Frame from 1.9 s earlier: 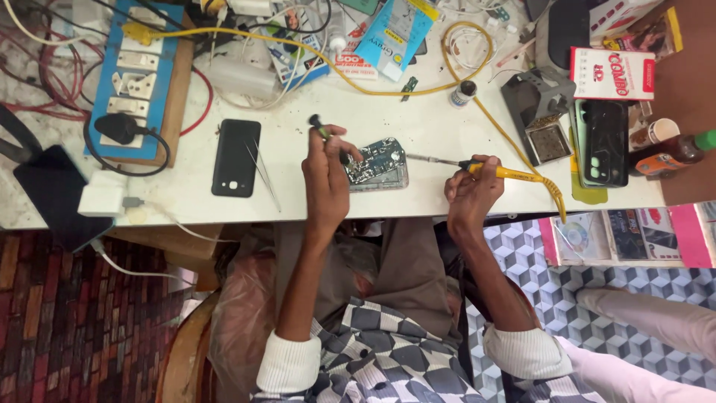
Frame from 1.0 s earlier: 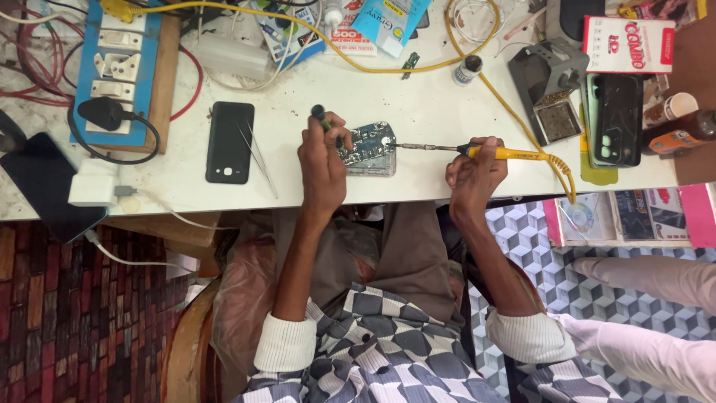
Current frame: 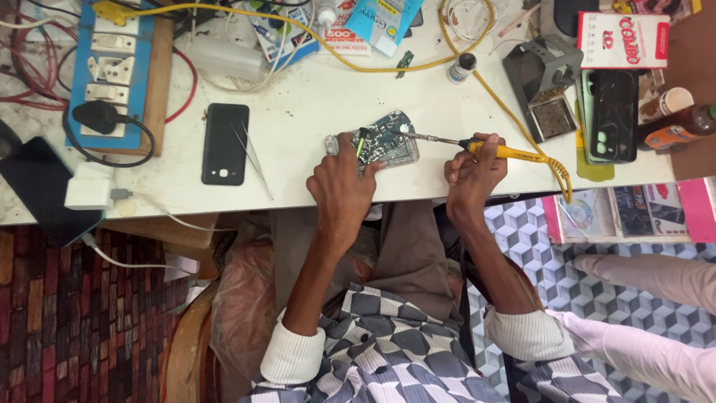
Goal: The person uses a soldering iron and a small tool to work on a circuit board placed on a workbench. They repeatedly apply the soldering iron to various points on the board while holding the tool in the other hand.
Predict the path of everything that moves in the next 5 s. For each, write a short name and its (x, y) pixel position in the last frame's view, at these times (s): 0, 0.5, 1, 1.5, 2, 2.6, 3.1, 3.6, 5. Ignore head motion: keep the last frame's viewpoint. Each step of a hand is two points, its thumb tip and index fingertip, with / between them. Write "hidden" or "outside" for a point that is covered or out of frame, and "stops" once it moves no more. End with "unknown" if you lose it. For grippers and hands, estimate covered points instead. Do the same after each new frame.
green and black screwdriver: (359, 147) (349, 129) (352, 127) (350, 122) (330, 137) (329, 122) (358, 121) (398, 228) (319, 149)
left hand: (380, 164)/(348, 140) (377, 163)/(343, 143) (373, 156)/(349, 149) (375, 146)/(356, 140) (356, 153)/(344, 161) (364, 152)/(332, 131) (377, 155)/(358, 127) (376, 197)/(422, 199) (315, 137)/(338, 146)
right hand: (498, 137)/(477, 141) (502, 138)/(479, 141) (503, 139)/(481, 142) (506, 138)/(483, 141) (510, 139)/(484, 141) (512, 143)/(484, 145) (514, 145)/(487, 145) (509, 142)/(485, 145) (510, 140)/(479, 143)

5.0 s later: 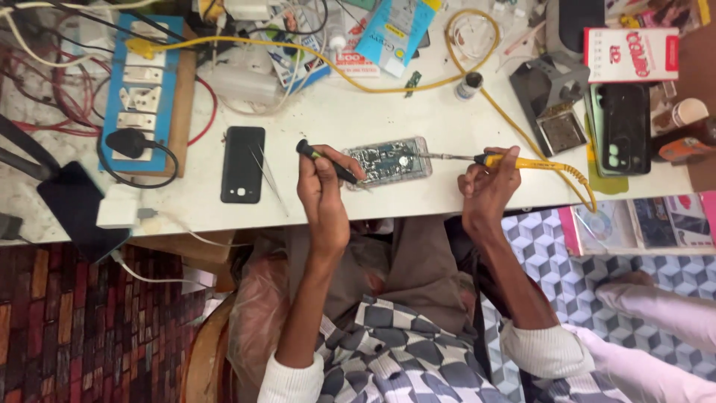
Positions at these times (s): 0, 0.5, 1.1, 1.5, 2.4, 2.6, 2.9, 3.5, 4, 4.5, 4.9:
green and black screwdriver: (330, 163) (337, 142) (335, 142) (335, 145) (342, 152) (343, 151) (344, 153) (344, 155) (345, 158) (350, 154) (339, 146)
left hand: (326, 153)/(348, 160) (338, 139)/(353, 142) (334, 140)/(351, 136) (340, 144)/(353, 142) (345, 150)/(355, 156) (348, 151)/(356, 158) (350, 153)/(359, 160) (351, 154)/(359, 160) (353, 156)/(361, 161) (356, 150)/(363, 152) (343, 142)/(355, 142)
right hand: (520, 148)/(489, 151) (507, 144)/(494, 152) (508, 143)/(496, 153) (503, 144)/(492, 156) (497, 142)/(489, 157) (502, 143)/(490, 156) (500, 144)/(491, 158) (504, 145)/(494, 159) (499, 145)/(493, 161) (515, 144)/(493, 154) (501, 148)/(488, 160)

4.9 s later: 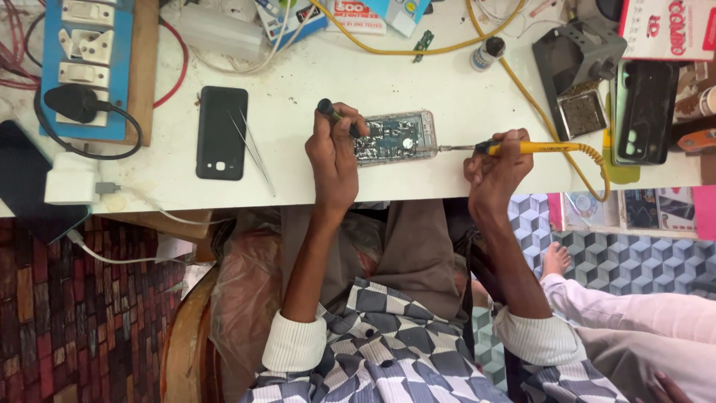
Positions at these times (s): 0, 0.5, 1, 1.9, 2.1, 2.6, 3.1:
yellow soldering iron: (500, 148) (494, 148) (499, 150) (496, 149) (493, 151) (503, 149) (524, 139)
green and black screwdriver: (339, 120) (345, 124) (346, 123) (348, 120) (347, 118) (354, 113) (352, 114)
left hand: (344, 116)/(357, 116) (353, 122)/(362, 126) (355, 122)/(363, 127) (351, 115)/(362, 122) (351, 113)/(363, 121) (362, 109)/(371, 116) (355, 110)/(365, 119)
right hand: (515, 132)/(499, 143) (511, 130)/(498, 142) (514, 133)/(501, 146) (511, 133)/(499, 146) (509, 133)/(496, 146) (512, 133)/(499, 142) (539, 122)/(521, 133)

